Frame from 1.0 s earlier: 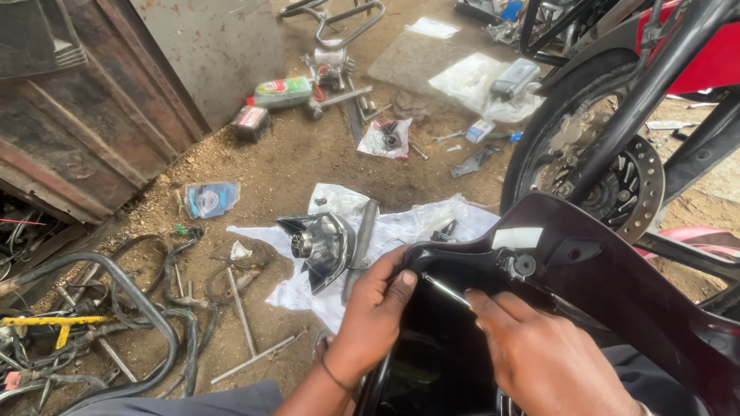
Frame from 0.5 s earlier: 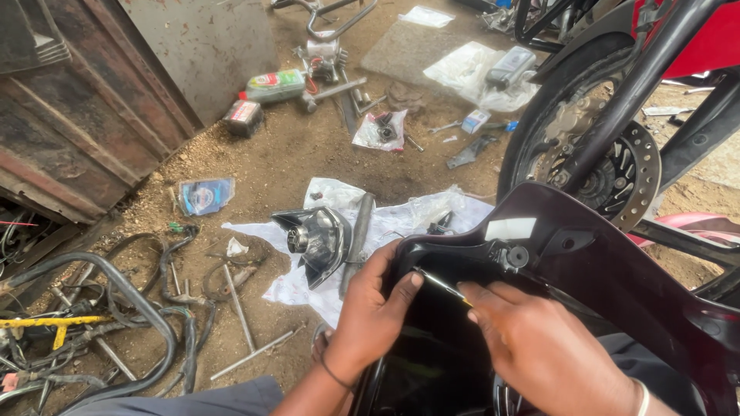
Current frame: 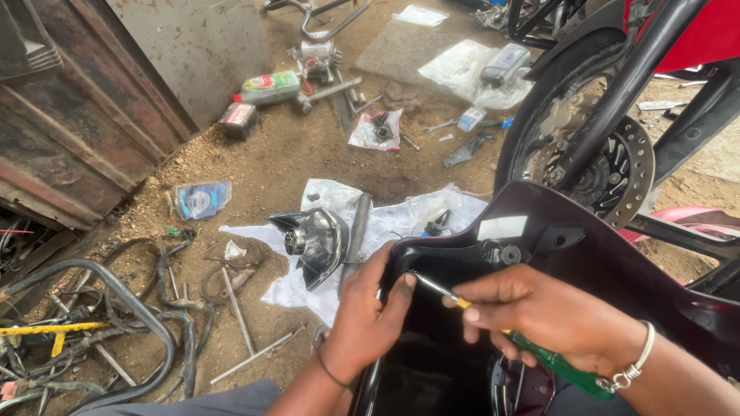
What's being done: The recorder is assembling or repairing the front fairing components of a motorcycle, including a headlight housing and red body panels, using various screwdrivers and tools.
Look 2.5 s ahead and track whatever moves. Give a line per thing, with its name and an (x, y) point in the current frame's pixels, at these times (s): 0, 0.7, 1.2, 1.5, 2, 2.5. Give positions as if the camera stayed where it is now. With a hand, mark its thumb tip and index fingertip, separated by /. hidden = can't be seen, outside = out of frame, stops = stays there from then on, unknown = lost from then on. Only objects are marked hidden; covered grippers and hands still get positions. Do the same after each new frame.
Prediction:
yellow and green screwdriver: (506, 332) (470, 303) (659, 343) (518, 324) (504, 310) (498, 300)
dark maroon front fairing: (543, 260) (542, 279) (536, 283) (545, 286) (542, 280) (542, 276)
right hand: (463, 313)/(440, 301) (485, 326)/(466, 292) (573, 379)/(556, 341) (554, 373)/(531, 320) (555, 350)/(530, 309) (558, 343)/(525, 299)

